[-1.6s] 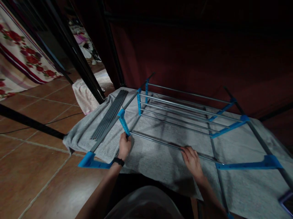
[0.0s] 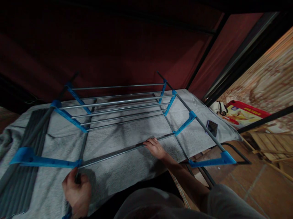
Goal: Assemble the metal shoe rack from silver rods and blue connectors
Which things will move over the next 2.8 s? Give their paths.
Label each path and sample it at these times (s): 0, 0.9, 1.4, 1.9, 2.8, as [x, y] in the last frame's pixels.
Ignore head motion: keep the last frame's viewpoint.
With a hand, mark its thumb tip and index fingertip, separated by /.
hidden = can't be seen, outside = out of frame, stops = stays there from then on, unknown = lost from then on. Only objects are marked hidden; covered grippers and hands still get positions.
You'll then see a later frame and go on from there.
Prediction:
silver metal rod: [133, 147] [137, 147] [139, 146] [138, 144] [139, 144]
left hand: [85, 174]/[78, 169] [87, 178]/[86, 169] [84, 169]/[82, 163] [84, 167]/[82, 161] [83, 168]/[84, 164]
right hand: [145, 147]/[143, 145] [143, 150]/[136, 148] [146, 149]/[137, 148] stops

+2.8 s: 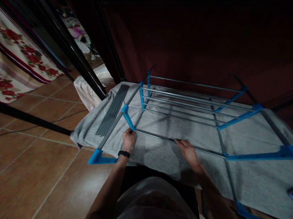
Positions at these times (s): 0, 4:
right hand: [181, 147]/[174, 141] [201, 170]/[205, 159]

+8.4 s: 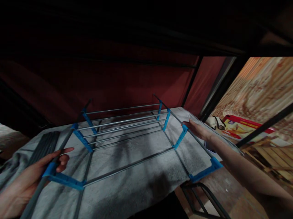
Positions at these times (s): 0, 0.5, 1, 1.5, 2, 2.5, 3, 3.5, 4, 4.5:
metal shoe rack frame with blue connectors: [135, 140] [134, 141] [142, 135] [142, 133] [143, 131] [142, 131] [141, 132] [141, 131] [140, 131] [137, 131]
right hand: [189, 119]/[182, 123] [183, 117]/[173, 125] [202, 136]/[196, 136] [205, 154]/[201, 147] [208, 152]/[202, 147] [207, 153]/[201, 146] [207, 151]/[201, 146] [218, 145]/[203, 145] stops

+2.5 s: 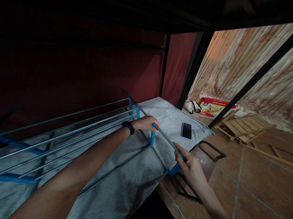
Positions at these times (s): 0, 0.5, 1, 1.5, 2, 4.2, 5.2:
metal shoe rack frame with blue connectors: [98, 144] [98, 144] [99, 142] [101, 141] [97, 142] [85, 162] [85, 162]
left hand: [157, 133]/[157, 130] [157, 133]/[157, 131] [156, 119]/[151, 124] [158, 119]/[152, 122] [158, 119]/[154, 123] outside unknown
right hand: [176, 154]/[172, 145] [175, 152]/[172, 144] [186, 143]/[172, 143] [186, 143]/[172, 145] [187, 142]/[172, 144] [136, 185]/[133, 177] [136, 184]/[130, 179]

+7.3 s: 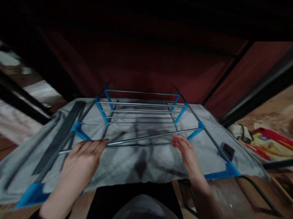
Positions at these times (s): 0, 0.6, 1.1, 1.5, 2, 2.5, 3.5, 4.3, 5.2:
silver metal rod: [140, 138] [147, 131] [147, 130] [152, 130] stops
left hand: [97, 154]/[109, 143] [104, 138]/[111, 132] [78, 138]/[79, 126] unknown
right hand: [179, 138]/[176, 138] [159, 136]/[154, 128] [161, 134]/[154, 127] [160, 134]/[154, 128] [147, 135]/[141, 127] [126, 134]/[115, 129] stops

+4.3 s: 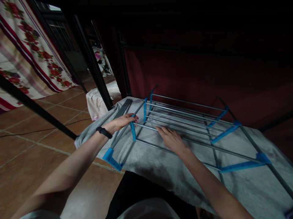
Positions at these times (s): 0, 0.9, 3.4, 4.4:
right hand: [166, 135]/[156, 128] [165, 134]/[156, 127] [166, 135]/[169, 136] [166, 134]/[169, 135]

